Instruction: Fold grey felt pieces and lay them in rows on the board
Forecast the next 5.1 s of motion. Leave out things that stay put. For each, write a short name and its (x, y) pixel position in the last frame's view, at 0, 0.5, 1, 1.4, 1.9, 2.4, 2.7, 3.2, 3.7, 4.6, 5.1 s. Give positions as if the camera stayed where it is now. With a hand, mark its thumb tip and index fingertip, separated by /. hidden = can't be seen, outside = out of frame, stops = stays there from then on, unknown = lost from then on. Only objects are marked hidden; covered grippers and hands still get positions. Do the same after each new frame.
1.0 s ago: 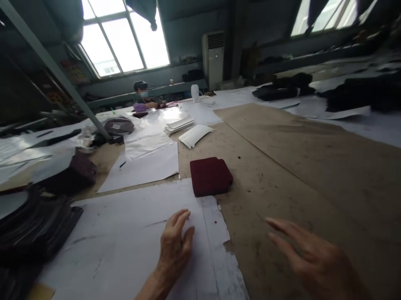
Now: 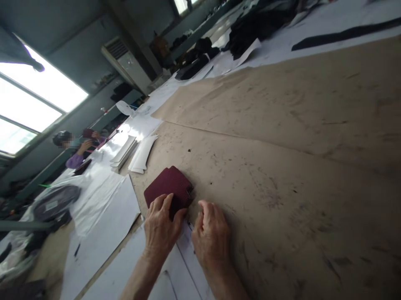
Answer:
left hand: (182, 207)/(173, 194) (181, 206)/(176, 195) (181, 207)/(176, 195) (176, 204)/(175, 197) (171, 200)/(172, 197) (160, 195)/(161, 197) (170, 200)/(170, 197) (177, 205)/(175, 196) stops
right hand: (206, 214)/(197, 203) (205, 211)/(198, 203) (205, 210)/(198, 204) (206, 212)/(197, 206) (204, 210)/(197, 205) (203, 210)/(195, 206) (203, 216)/(193, 202) (200, 217)/(191, 200) (198, 216)/(188, 198) (199, 217)/(191, 200) (198, 216)/(190, 201)

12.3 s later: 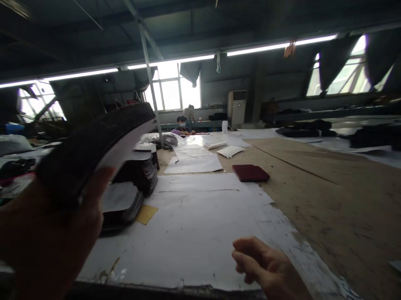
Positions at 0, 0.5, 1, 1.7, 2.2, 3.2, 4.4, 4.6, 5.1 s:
bundle of maroon-and-grey felt pieces: hidden hidden (166, 266) (229, 267) (225, 269) (228, 273) (222, 191) (216, 185) (213, 183)

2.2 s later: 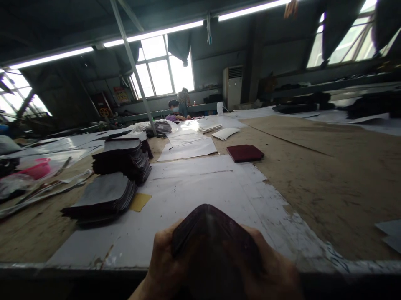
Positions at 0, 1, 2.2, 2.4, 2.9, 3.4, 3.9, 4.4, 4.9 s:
bundle of maroon-and-grey felt pieces: (213, 248) (216, 252) (214, 172) (208, 167) (206, 166) (209, 174) (209, 174) (209, 170) (214, 166)
left hand: (205, 237)/(201, 236) (196, 235)/(201, 230) (201, 163)/(201, 160) (195, 165)/(194, 159) (199, 168)/(196, 165) (199, 170)/(197, 168) (198, 171)/(196, 170) (199, 168)/(197, 166) (199, 167)/(199, 161)
right hand: (227, 243)/(229, 233) (239, 247)/(234, 228) (219, 161)/(218, 159) (213, 163)/(211, 161) (215, 164)/(212, 162) (213, 168)/(210, 168) (215, 168)/(213, 169) (215, 164)/(213, 166) (218, 163)/(216, 161)

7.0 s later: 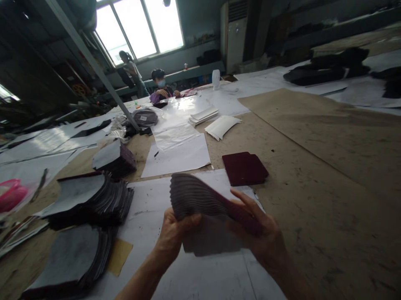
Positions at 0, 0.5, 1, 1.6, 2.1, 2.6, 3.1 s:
bundle of maroon-and-grey felt pieces: (210, 214) (203, 226) (210, 242) (211, 235) (210, 253) (208, 259) (206, 254)
left hand: (200, 216)/(202, 208) (198, 222)/(196, 218) unknown
right hand: (231, 220)/(227, 202) (225, 228)/(225, 205) (236, 234)/(223, 220) (236, 239)/(231, 226) (232, 243)/(240, 231) (230, 280)/(215, 264) (222, 243)/(218, 221)

